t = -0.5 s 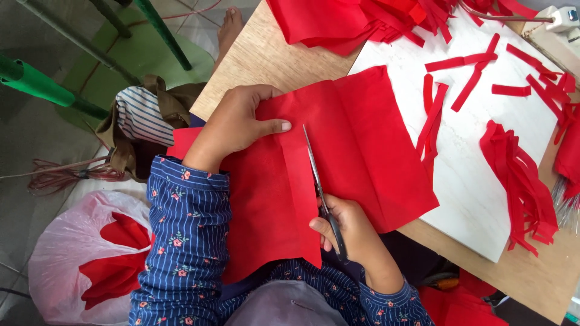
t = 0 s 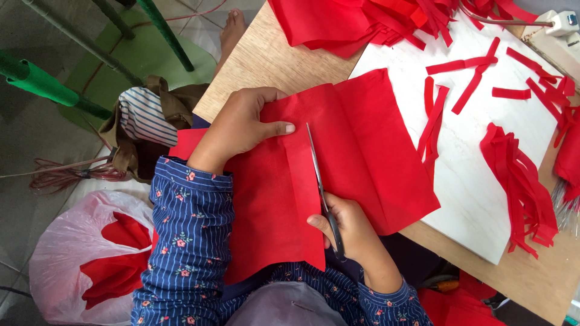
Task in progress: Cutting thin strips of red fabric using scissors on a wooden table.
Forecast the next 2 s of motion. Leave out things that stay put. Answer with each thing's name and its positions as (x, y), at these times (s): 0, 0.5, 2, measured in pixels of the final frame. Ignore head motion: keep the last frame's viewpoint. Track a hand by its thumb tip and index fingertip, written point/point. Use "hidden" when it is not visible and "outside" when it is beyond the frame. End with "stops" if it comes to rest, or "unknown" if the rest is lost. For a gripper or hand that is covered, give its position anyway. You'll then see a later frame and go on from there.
black-handled scissors: (322, 193) (322, 187) (324, 175)
left hand: (293, 128)/(295, 104) (296, 130)/(298, 106) (301, 136)/(309, 107)
right hand: (304, 215)/(309, 215) (309, 211)/(311, 206) (310, 198)/(312, 199)

